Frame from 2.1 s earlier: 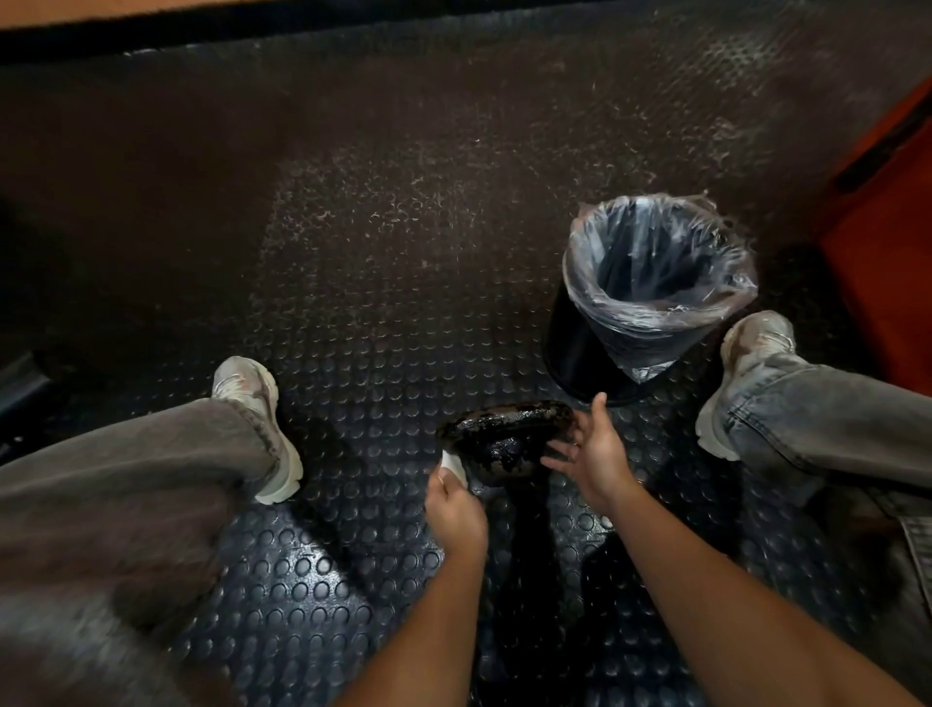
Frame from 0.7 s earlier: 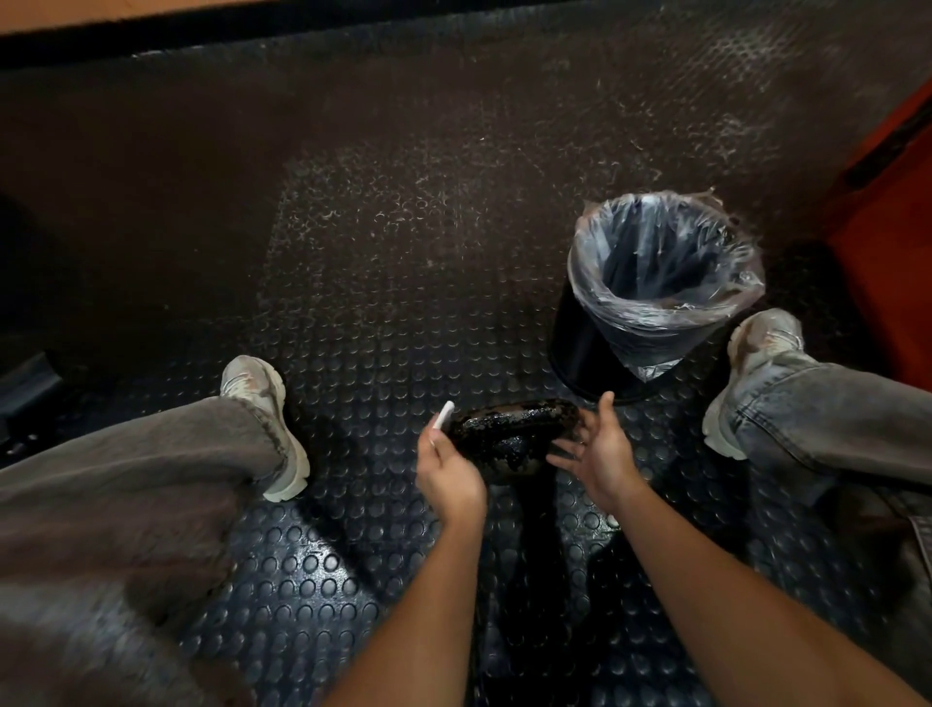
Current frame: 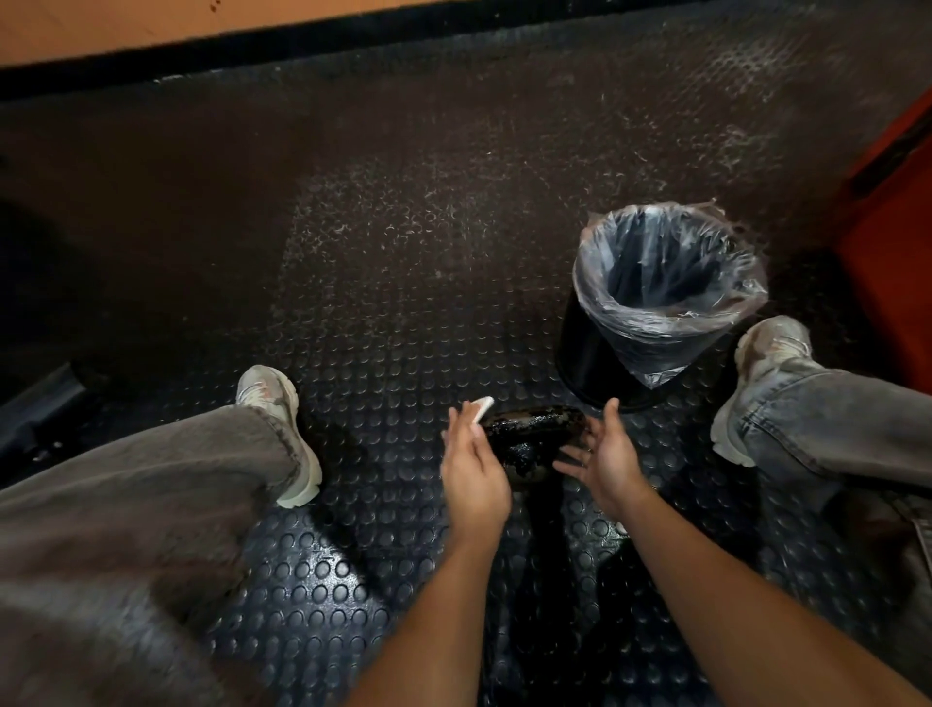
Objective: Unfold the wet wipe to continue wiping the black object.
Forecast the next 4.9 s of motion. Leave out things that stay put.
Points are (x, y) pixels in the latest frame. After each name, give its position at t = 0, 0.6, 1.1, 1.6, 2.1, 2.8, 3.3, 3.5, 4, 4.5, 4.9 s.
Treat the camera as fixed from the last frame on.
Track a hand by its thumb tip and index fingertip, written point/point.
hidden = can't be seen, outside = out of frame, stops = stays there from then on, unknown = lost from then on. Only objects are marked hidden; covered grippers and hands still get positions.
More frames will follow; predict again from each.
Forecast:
white wet wipe: (482, 408) (474, 411) (472, 414) (454, 423) (451, 435) (456, 422) (461, 440) (462, 418) (452, 432) (488, 427) (489, 406)
left hand: (473, 424)/(473, 401) (478, 431)/(470, 407) (470, 429)/(466, 407) (452, 436)/(447, 416) (463, 457)/(443, 432) (466, 442)/(449, 418) (478, 464)/(451, 437) (462, 433)/(454, 415) (457, 447)/(444, 429) (500, 455)/(486, 420) (505, 423)/(500, 400)

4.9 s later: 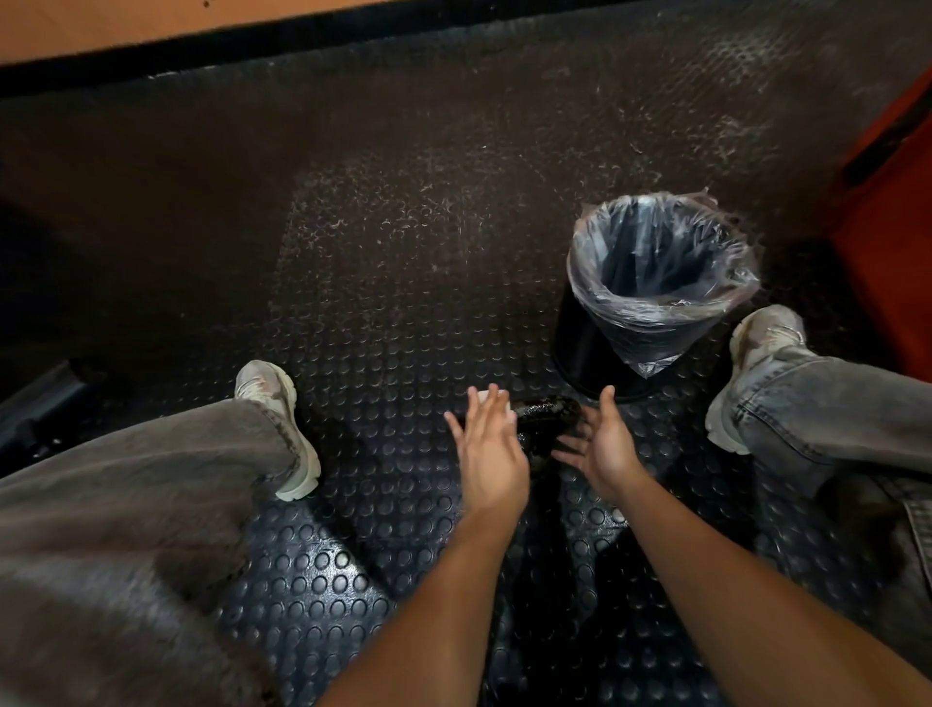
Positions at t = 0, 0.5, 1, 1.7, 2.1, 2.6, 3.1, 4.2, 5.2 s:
white wet wipe: (485, 396) (467, 405) (459, 415) (454, 414) (460, 425) (501, 406) (497, 394) (489, 406) (459, 420)
left hand: (501, 412)/(496, 391) (471, 419)/(463, 400) (468, 434)/(450, 410) (455, 426)/(447, 410) (474, 449)/(450, 422) (527, 437)/(512, 400) (530, 408)/(517, 387) (488, 407)/(482, 387) (466, 430)/(448, 409)

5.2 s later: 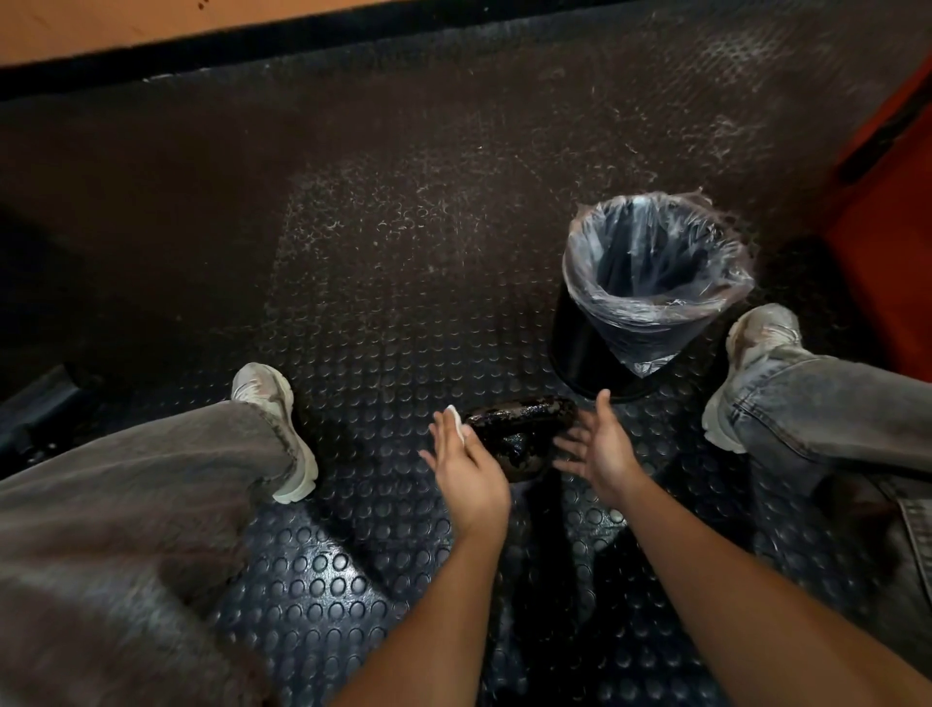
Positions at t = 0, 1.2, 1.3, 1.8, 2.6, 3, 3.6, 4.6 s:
white wet wipe: (456, 421) (461, 420) (457, 416) (467, 423) (456, 417) (488, 426) (526, 411) (478, 410)
left hand: (463, 431)/(445, 410) (469, 437)/(455, 411) (457, 420)/(455, 404) (478, 444)/(456, 415) (454, 420)/(452, 404) (501, 449)/(487, 415) (539, 446)/(537, 409) (476, 415)/(469, 393)

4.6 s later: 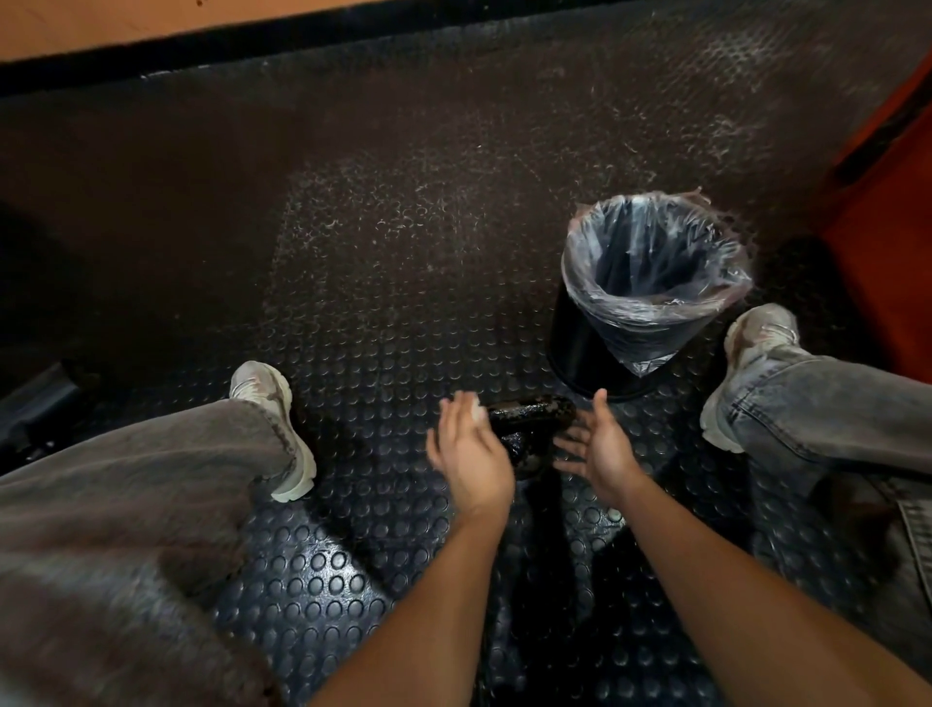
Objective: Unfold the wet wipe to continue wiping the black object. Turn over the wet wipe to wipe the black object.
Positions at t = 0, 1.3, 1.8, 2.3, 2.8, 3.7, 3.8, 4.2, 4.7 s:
white wet wipe: (476, 410) (516, 397) (476, 412) (458, 427) (539, 401) (604, 445) (574, 453) (565, 431) (565, 432)
left hand: (474, 414)/(467, 392) (528, 417)/(527, 387) (477, 413)/(466, 394) (464, 429)/(447, 410) (517, 388)/(529, 376) (406, 406)/(428, 406) (413, 424)/(436, 426) (437, 426)/(464, 435) (437, 425)/(459, 437)
right hand: (600, 392)/(562, 408) (598, 392)/(555, 411) (599, 393)/(564, 410) (600, 393)/(567, 411) (585, 389)/(559, 405) (602, 443)/(603, 445) (577, 455)/(581, 455) (570, 426)/(571, 422) (574, 426)/(574, 424)

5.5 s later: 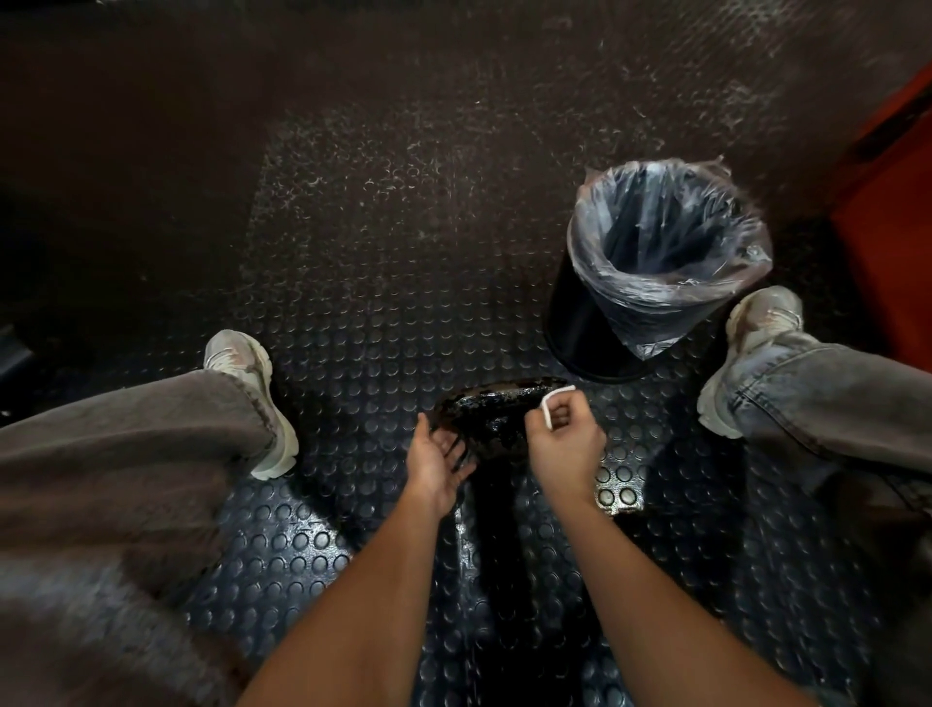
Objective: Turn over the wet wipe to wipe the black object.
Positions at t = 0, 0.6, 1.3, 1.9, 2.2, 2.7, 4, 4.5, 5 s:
white wet wipe: (553, 401) (554, 406) (553, 414) (543, 418) (569, 413) (564, 419) (572, 409) (557, 424) (546, 415)
right hand: (536, 415)/(542, 414) (537, 419)/(543, 420) (540, 423)/(546, 424) (536, 423)/(539, 424) (565, 409)/(571, 411) (555, 422)/(562, 421) (566, 408)/(574, 409) (554, 425)/(560, 424) (535, 430)/(539, 426)

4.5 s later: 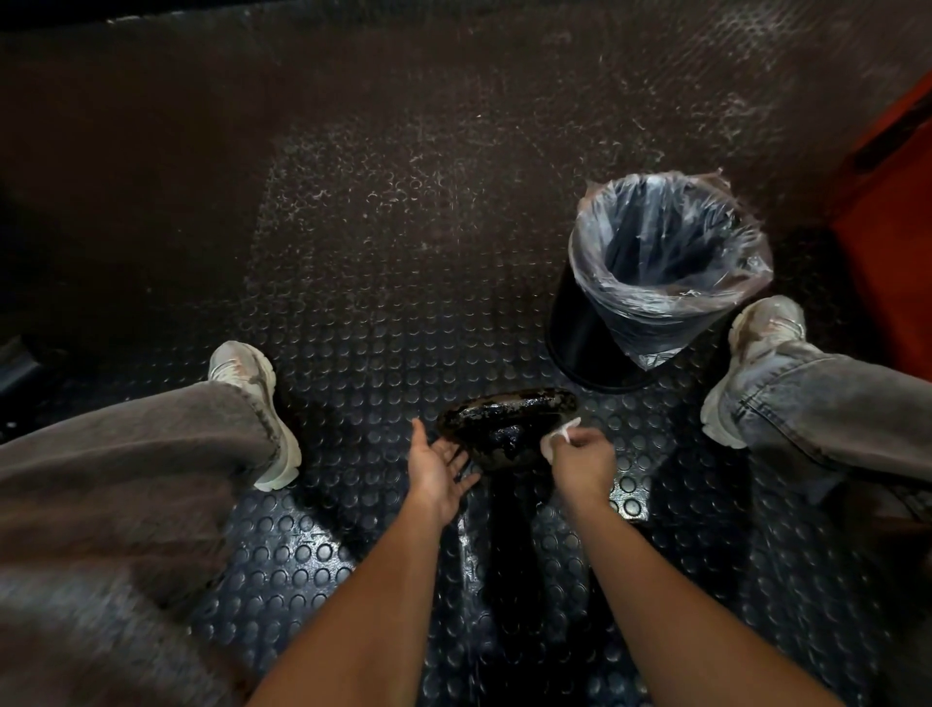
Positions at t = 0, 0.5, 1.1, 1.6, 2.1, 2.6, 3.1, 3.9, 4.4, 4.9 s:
white wet wipe: (561, 434) (549, 426) (555, 428) (550, 416) (564, 407) (572, 421) (571, 430) (585, 411) (577, 420) (566, 428)
right hand: (557, 436)/(563, 435) (538, 441)/(542, 437) (546, 436)/(548, 437) (536, 434)/(540, 431) (551, 425)/(555, 423) (572, 420)/(577, 420) (562, 434)/(566, 434) (575, 419)/(577, 418) (570, 423)/(574, 423) (556, 435)/(558, 435)

